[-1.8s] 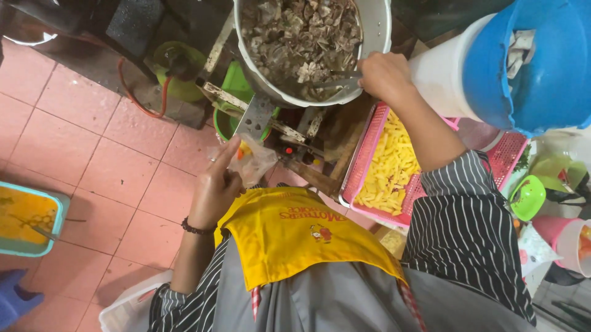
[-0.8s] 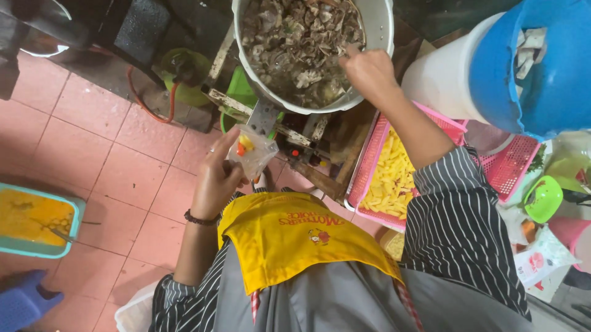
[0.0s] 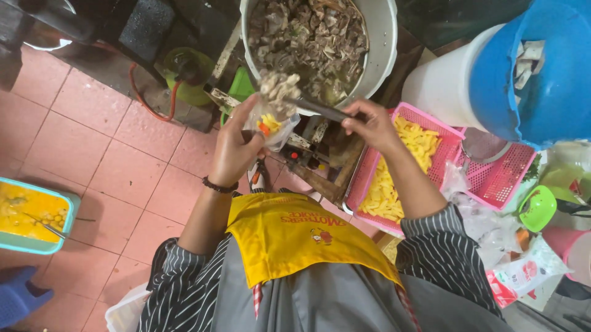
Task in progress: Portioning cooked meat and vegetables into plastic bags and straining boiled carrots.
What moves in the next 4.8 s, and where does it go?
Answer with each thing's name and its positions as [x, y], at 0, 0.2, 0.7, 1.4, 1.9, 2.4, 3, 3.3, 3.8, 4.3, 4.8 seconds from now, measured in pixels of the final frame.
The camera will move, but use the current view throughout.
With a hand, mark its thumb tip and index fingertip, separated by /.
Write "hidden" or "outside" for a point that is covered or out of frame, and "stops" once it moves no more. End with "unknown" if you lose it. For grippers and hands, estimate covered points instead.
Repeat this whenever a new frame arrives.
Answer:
metal tongs: [321, 109] [320, 124] [374, 78] [341, 84] [356, 80] [339, 99] [348, 73] [337, 94] [335, 95] [333, 95] [323, 61]
small clear plastic food bag: [272, 127] [265, 123] [256, 141] [241, 156] [243, 156] [243, 158] [250, 157] [251, 158] [252, 159] [257, 156] [255, 155]
pale piece of cooked meat: [280, 90] [269, 117] hidden hidden hidden hidden hidden hidden hidden hidden hidden
left hand: [258, 136]/[254, 97] [249, 135]/[248, 96] [243, 163]/[247, 120] [228, 177]/[227, 137] [229, 179]/[230, 140] [229, 178]/[231, 138] [236, 177]/[237, 137] stops
right hand: [343, 122]/[343, 111] [340, 135]/[340, 124] [400, 82]/[404, 75] [371, 76]/[370, 68] [369, 61]/[374, 67] [351, 102]/[360, 94] [377, 76]/[379, 61] [350, 91]/[359, 94] [349, 100]/[357, 92] [358, 98]/[356, 88] [350, 72]/[352, 55]

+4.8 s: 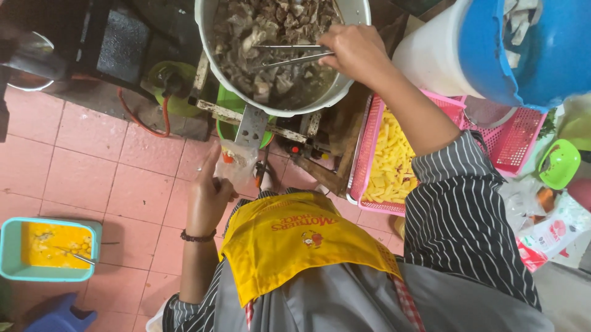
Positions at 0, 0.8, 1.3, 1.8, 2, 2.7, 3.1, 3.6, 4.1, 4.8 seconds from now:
metal tongs: [295, 53] [313, 65] [336, 43] [349, 35] [356, 39] [565, 72] [379, 53] [368, 15] [369, 25] [285, 137]
small clear plastic food bag: [237, 163] [234, 166] [233, 167] [234, 167] [235, 166] [243, 166] [240, 171] [225, 177] [232, 170] [226, 150]
left hand: [225, 187]/[221, 149] [221, 190]/[216, 151] [221, 191]/[215, 150] [223, 191]/[218, 152] [226, 191]/[220, 150] [233, 190]/[230, 151] [230, 195]/[226, 156] [214, 202]/[209, 161] [219, 195]/[213, 156] [214, 173]/[214, 128]
right hand: [326, 60]/[324, 42] [347, 41]/[332, 50] [372, 46]/[374, 36] [384, 52]/[383, 44] [390, 60]/[390, 54] [567, 109]/[590, 106] [417, 65]/[418, 55] [367, 28]/[369, 28] [410, 39]/[408, 27] [325, 138]/[321, 129]

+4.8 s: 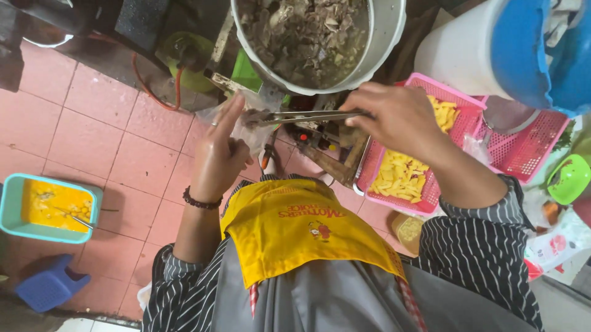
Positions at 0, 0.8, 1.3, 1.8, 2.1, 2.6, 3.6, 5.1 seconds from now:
metal tongs: [309, 116] [300, 75] [380, 108] stops
small clear plastic food bag: [248, 124] [269, 137] [386, 203] [556, 235] [550, 212] [488, 184] hidden hidden
long-handled metal mesh strainer: [511, 114] [511, 114] [511, 114] [511, 114] [511, 114] [511, 114] outside outside
left hand: [236, 144]/[242, 97] [256, 159]/[271, 117] [411, 221]/[446, 218] [458, 264]/[476, 249] [445, 251]/[465, 234] [365, 223]/[370, 197] [165, 240]/[162, 214] [89, 155]/[76, 152]
right hand: [351, 120]/[348, 110] [308, 94]/[323, 66] [426, 212]/[426, 212] outside [542, 216]/[554, 217] [449, 164]/[451, 163] [288, 125]/[291, 101] [200, 65]/[203, 72]

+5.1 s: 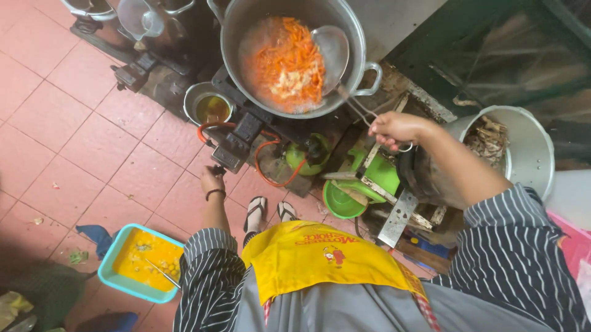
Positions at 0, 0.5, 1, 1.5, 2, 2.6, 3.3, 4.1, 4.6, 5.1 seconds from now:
long-handled metal mesh strainer: [323, 59] [303, 48] [317, 50] [345, 33] [360, 45] [377, 57] [419, 42] outside outside outside
scoop of boiled carrot sticks: [291, 63] [290, 41] [308, 44] [335, 28] [344, 38] [361, 51] [388, 29] outside outside outside
left hand: [220, 174]/[213, 169] [220, 171]/[221, 164] [232, 210]/[231, 197] [245, 198]/[246, 186] [264, 195]/[266, 188] [316, 159]/[318, 152] [353, 159]/[363, 142] [361, 231]/[373, 231] [372, 243]/[384, 239] [381, 249]/[389, 235]
right hand: [373, 128]/[372, 134] [326, 131]/[321, 133] [328, 142]/[325, 146] [327, 147]/[323, 146] [334, 153]/[327, 147] [340, 156]/[337, 149] [363, 175]/[358, 165] outside outside [579, 318]/[579, 316]

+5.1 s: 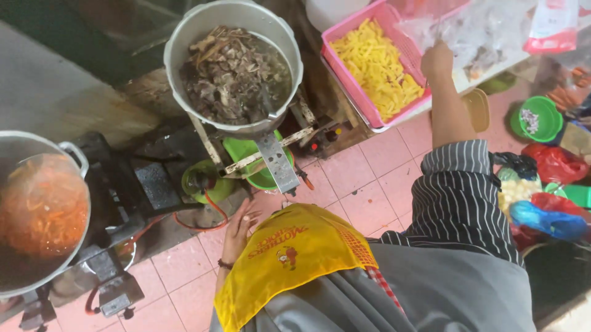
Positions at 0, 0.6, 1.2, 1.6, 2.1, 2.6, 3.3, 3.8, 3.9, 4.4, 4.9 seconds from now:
long-handled metal mesh strainer: [429, 7] hidden hidden [46, 113] outside [116, 137] [69, 126] [25, 115] [37, 131] [29, 149] [36, 152]
scoop of boiled carrot sticks: [401, 19] outside stops
scoop of boiled carrot sticks: hidden hidden hidden hidden hidden [89, 146] [60, 124] [6, 116] [25, 130] [23, 151] [30, 156]
left hand: [248, 218]/[247, 198] [205, 204]/[199, 187] [136, 253]/[119, 237] [123, 306]/[109, 291] [116, 316]/[102, 302] [116, 320]/[104, 306] [114, 309]/[103, 294] [115, 292]/[107, 277] [120, 288]/[112, 273] [126, 290]/[118, 274] [128, 283]/[122, 266]
right hand: [433, 48]/[434, 44] [445, 33]/[446, 21] [272, 119]/[259, 101] [163, 98]/[151, 93] [118, 75]/[94, 71] [184, 98]/[197, 104] [160, 163]/[164, 162] [172, 180]/[170, 179] [170, 181]/[168, 181] [174, 193]/[167, 190] [177, 198]/[170, 193]

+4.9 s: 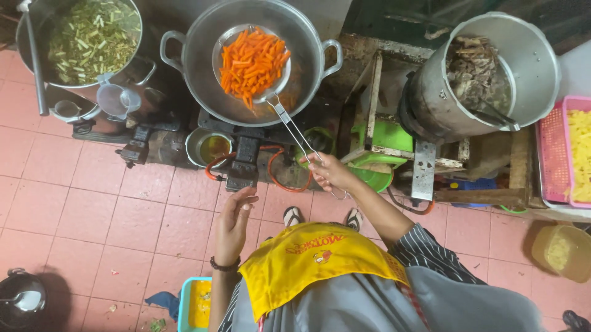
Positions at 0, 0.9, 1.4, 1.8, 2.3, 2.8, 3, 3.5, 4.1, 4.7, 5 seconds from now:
long-handled metal mesh strainer: [252, 64] [281, 64] [539, 138] outside outside hidden hidden hidden [309, 75] [303, 98] [345, 48]
scoop of boiled carrot sticks: [252, 65] [285, 65] [573, 150] outside outside outside outside outside hidden hidden hidden
small scoop of boiled carrot sticks: hidden hidden hidden hidden hidden hidden hidden hidden [295, 96] [293, 100] [342, 48]
left hand: [246, 205]/[250, 188] [283, 197]/[291, 182] [355, 208]/[374, 200] [423, 219]/[437, 210] [448, 213]/[450, 198] [442, 206]/[452, 192] [437, 200]/[445, 187] [363, 211]/[366, 194] [280, 250]/[276, 230] [289, 247]/[286, 226] [286, 245]/[284, 225]
right hand: [310, 165]/[303, 157] [358, 196]/[347, 190] [506, 309]/[489, 291] outside outside outside outside [470, 146]/[466, 126] [375, 121]/[365, 112] [387, 137]/[372, 130] [417, 95]/[407, 81]

